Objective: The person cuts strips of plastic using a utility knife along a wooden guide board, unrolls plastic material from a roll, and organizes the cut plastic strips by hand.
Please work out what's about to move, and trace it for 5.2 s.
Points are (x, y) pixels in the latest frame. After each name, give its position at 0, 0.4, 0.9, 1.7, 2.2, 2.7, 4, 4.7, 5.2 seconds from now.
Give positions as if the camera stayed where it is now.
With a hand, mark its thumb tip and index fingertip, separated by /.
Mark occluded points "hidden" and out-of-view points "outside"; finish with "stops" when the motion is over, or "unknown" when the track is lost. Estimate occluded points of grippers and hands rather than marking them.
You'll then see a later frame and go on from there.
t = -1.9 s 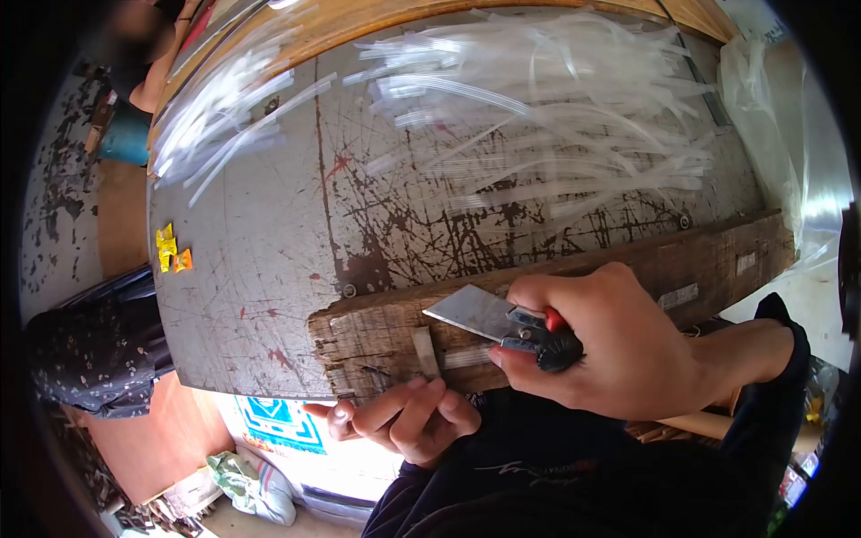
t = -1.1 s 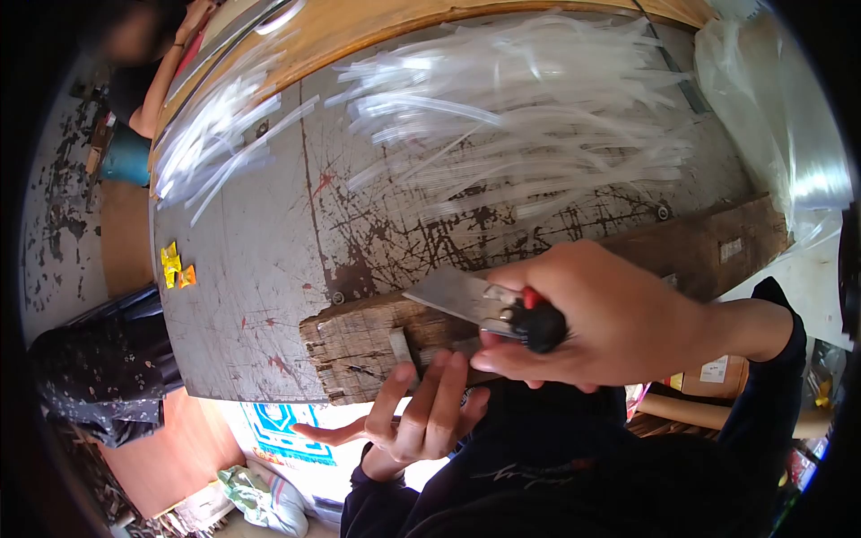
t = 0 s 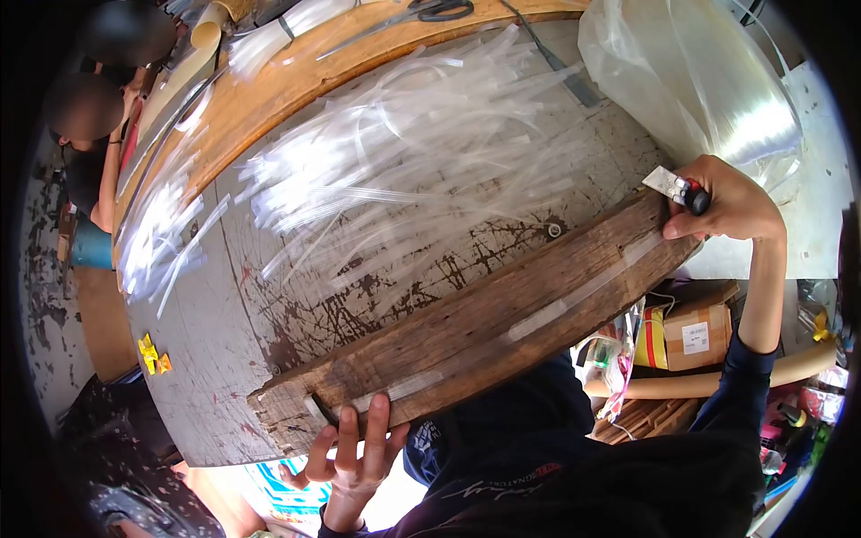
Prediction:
red and black utility knife: (685, 194) (679, 194) (679, 195) (680, 195) (681, 195) (732, 207) (640, 310) (637, 307) (681, 299)
clear plastic strip: (509, 336) (502, 339) (503, 336) (503, 338) (499, 337) (541, 316) (453, 368) stops
left hand: (407, 425)/(376, 397) (408, 423)/(377, 395) (432, 417)/(384, 387) (605, 362)/(600, 301) (461, 430)/(423, 387) (548, 386)/(526, 335) (595, 304)/(612, 264) (594, 293)/(606, 273) (608, 310)/(602, 267)
right hand: (666, 238)/(683, 222) (666, 237)/(688, 225) (666, 237)/(683, 224) (664, 236)/(683, 224) (665, 237)/(687, 223) (715, 227)/(722, 174) (626, 338)/(650, 306) (617, 326)/(644, 305) (650, 298)/(671, 272)

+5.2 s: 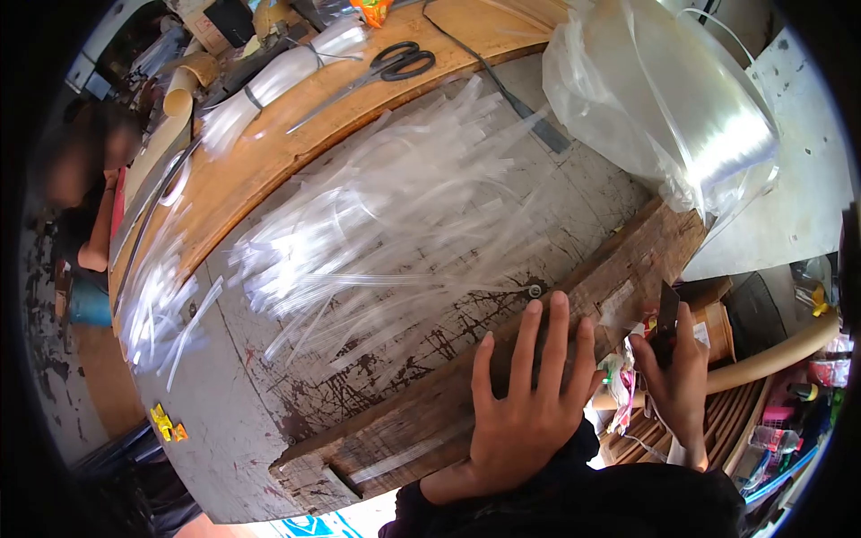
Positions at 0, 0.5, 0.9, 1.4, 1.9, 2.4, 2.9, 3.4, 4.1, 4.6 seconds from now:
red and black utility knife: (663, 336) (653, 335) (654, 372) (651, 393) (560, 438) (367, 449) (363, 450) (361, 450) (662, 258) (672, 229)
clear plastic strip: (451, 436) (444, 439) (360, 442) (369, 401) hidden hidden hidden hidden hidden hidden
clear plastic strip: hidden hidden hidden hidden (503, 461) (355, 478) (354, 478) (359, 475) (476, 417) (518, 390)
left hand: (591, 363)/(581, 326) (575, 385)/(593, 364) (358, 476)/(335, 457) (569, 294)/(575, 229) (369, 468)/(359, 464) (356, 488)/(341, 489) (357, 489)/(345, 492) (394, 506)/(384, 501) (437, 472)/(404, 452) (376, 487)/(420, 447)
right hand: (633, 340)/(653, 312) (620, 340)/(632, 326) (618, 389)/(627, 378) (610, 410)/(619, 401) (531, 465)/(533, 440) (365, 465)/(383, 453) (364, 468)/(386, 452) (367, 469)/(384, 450) (649, 311)/(653, 291) (653, 274)/(670, 258)

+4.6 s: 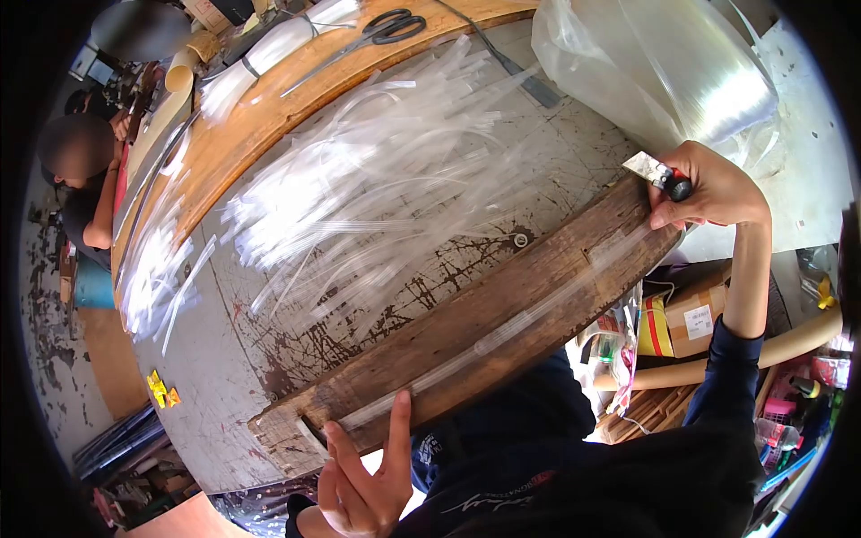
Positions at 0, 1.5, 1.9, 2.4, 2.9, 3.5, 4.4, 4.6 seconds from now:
red and black utility knife: (667, 180) (658, 188) (696, 153) (622, 310) (615, 310) (611, 314) (601, 288) (617, 334)
clear plastic strip: (498, 339) (488, 342) (481, 348) (439, 373) (432, 375) (436, 363) (434, 379) (430, 371)
left hand: (347, 442)/(393, 399) (642, 310)/(626, 242) (608, 335)/(591, 266) (572, 313)/(581, 274) (565, 297)/(580, 272) (571, 289)/(586, 269) (569, 312)/(580, 280) (566, 312)/(574, 275)
right hand: (649, 227)/(667, 212) (646, 225)/(668, 181) (675, 171)/(689, 137) (604, 332)/(633, 307) (599, 334)/(626, 316) (610, 335)/(625, 326) (610, 328)/(623, 311) (609, 356)/(631, 333)

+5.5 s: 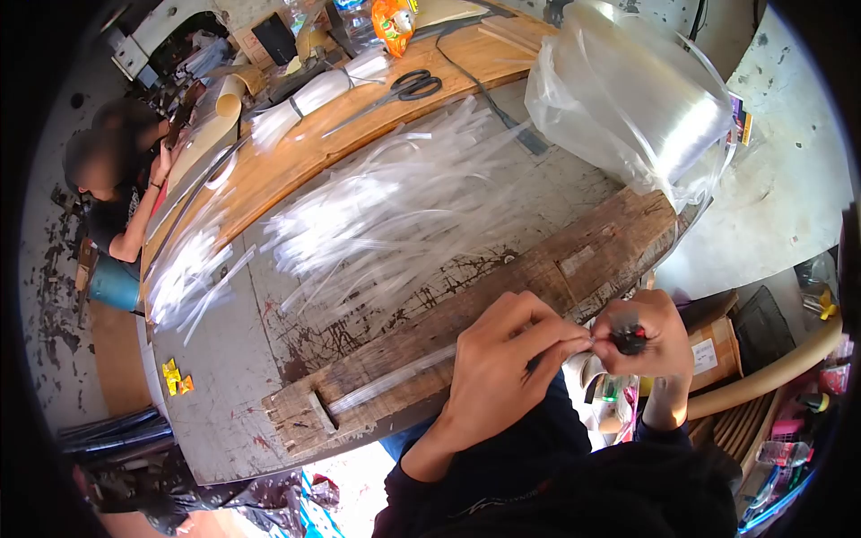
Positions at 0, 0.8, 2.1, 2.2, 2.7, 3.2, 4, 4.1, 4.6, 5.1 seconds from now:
red and black utility knife: (630, 335) (592, 365) (341, 377) (341, 378) (341, 383) (340, 385) (627, 211) (622, 210) (611, 213) (606, 308)
clear plastic strip: (437, 358) (363, 287) hidden hidden hidden hidden hidden hidden hidden hidden
clear plastic strip: hidden hidden (333, 406) (333, 406) (334, 408) (342, 409) (462, 344) (463, 343) (462, 342) (465, 351)
left hand: (576, 340)/(574, 331) (540, 190)/(529, 165) (331, 440)/(327, 431) (333, 440)/(329, 432) (344, 440)/(334, 432) (353, 432)/(347, 419) (338, 434)/(327, 422) stops
right hand: (591, 345)/(598, 332) (564, 387)/(559, 383) (339, 399)/(360, 385) (339, 399)/(359, 385) (342, 401)/(361, 382) (343, 399)/(354, 380) (616, 255)/(624, 243) (611, 251)/(624, 240) (605, 254)/(621, 238) (602, 311)/(585, 249)

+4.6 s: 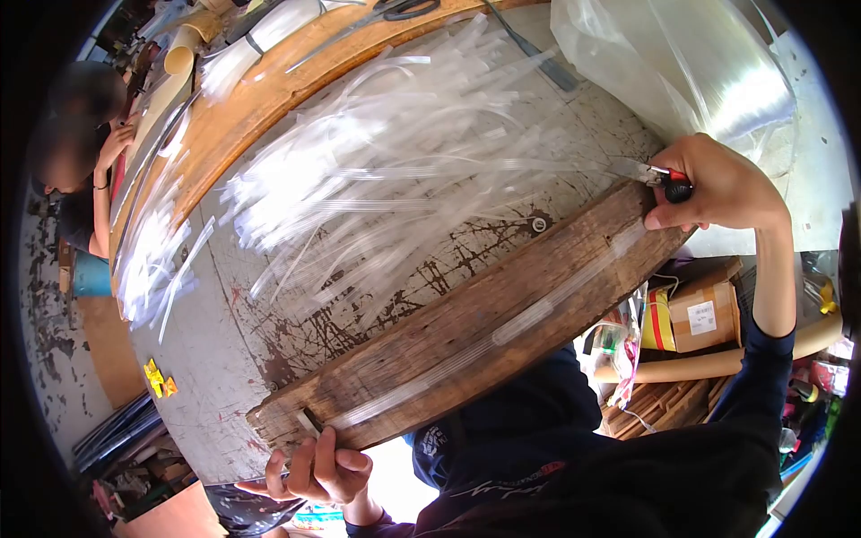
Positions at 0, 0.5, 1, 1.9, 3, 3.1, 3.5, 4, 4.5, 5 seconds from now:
red and black utility knife: (667, 180) (659, 301) (575, 386) (418, 481) (455, 464) (518, 432) (684, 295) (646, 308) (635, 311) (623, 340)
clear plastic strip: (487, 344) (484, 343) (481, 345) (464, 352) (483, 336) (484, 338) (491, 338) (441, 370) (437, 376) (443, 365)
right hand: (656, 229)/(675, 212) (649, 299)/(646, 227) (555, 381)/(573, 274) (413, 471)/(363, 404) (454, 471)/(391, 393) (504, 444)/(446, 369) (654, 311)/(658, 222) (628, 340)/(651, 284) (617, 339)/(640, 305) (615, 350)/(641, 334)

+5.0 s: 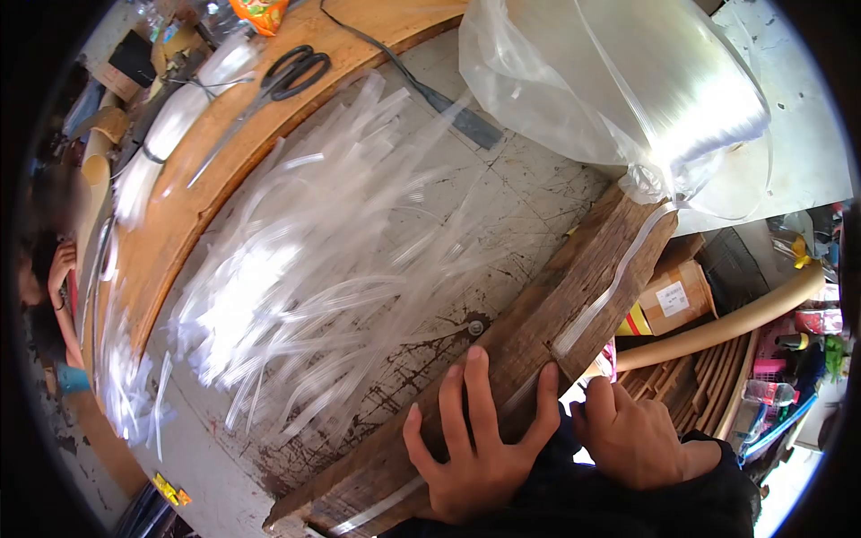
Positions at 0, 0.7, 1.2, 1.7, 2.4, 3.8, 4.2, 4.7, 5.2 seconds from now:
red and black utility knife: (581, 410) (591, 402) (706, 336) (640, 309) (547, 419) (692, 461) (732, 226) (713, 223) (709, 210)
clear plastic strip: (408, 490) (409, 492) outside hidden hidden hidden hidden hidden hidden
long clear plastic strip from roll: (612, 285) (612, 285) (612, 285) (634, 267) (616, 350) (686, 411) (597, 269) stops
left hand: (524, 389)/(542, 367) (531, 404)/(510, 379) outside unknown
right hand: (574, 420)/(599, 402) (562, 425)/(590, 395) (683, 329)/(689, 300) (622, 312)/(622, 284) (559, 423)/(540, 416) (628, 481)/(646, 458) (732, 197)/(730, 184) (707, 200)/(703, 192) (700, 185)/(696, 179)

